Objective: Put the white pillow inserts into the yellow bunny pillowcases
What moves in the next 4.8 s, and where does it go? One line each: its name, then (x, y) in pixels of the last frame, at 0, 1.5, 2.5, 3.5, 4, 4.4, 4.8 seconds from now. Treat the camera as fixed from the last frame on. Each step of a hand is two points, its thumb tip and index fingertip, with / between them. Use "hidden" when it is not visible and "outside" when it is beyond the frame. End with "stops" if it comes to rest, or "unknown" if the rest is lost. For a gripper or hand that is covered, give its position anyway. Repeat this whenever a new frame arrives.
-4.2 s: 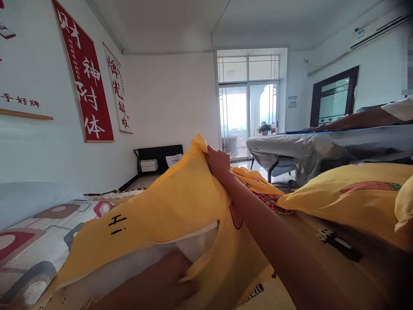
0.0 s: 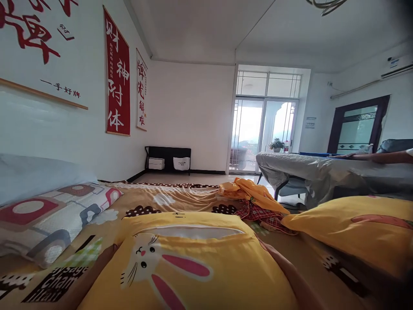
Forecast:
yellow bunny pillowcase: hidden (192, 257) (192, 251) (189, 252) (186, 249) stops

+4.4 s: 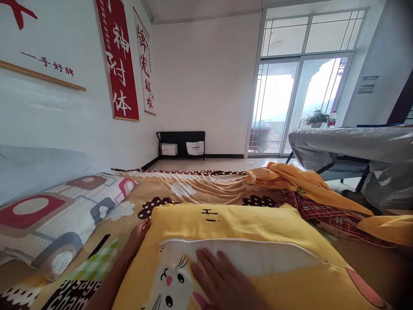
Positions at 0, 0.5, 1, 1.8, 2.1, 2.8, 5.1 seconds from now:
yellow bunny pillowcase: (226, 263) (226, 266) (234, 273) outside (246, 302) (255, 301) hidden
white pillow insert: (242, 256) (236, 251) (237, 250) (248, 253) (240, 244) (243, 239) hidden
left hand: (153, 221)/(155, 221) (152, 221)/(155, 221) (142, 226)/(143, 217) outside/(220, 298) (176, 309)/(180, 277) (190, 294)/(191, 260) unknown
right hand: (205, 294)/(193, 258) (241, 284)/(232, 273) outside/(311, 276) outside outside/(324, 303) outside/(288, 272) unknown

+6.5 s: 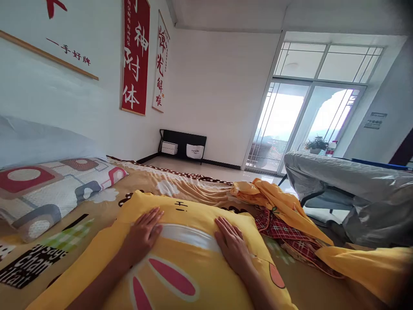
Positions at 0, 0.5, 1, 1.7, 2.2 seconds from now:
yellow bunny pillowcase: (184, 257) (186, 266) (191, 249) stops
left hand: (162, 231)/(166, 216) (130, 245)/(133, 229) (131, 247)/(137, 230) (255, 262)/(249, 259) (255, 261)/(256, 260)
right hand: (217, 237)/(215, 223) (255, 261)/(250, 250) (259, 262)/(258, 259) (273, 264)/(265, 260) (273, 262)/(265, 260)

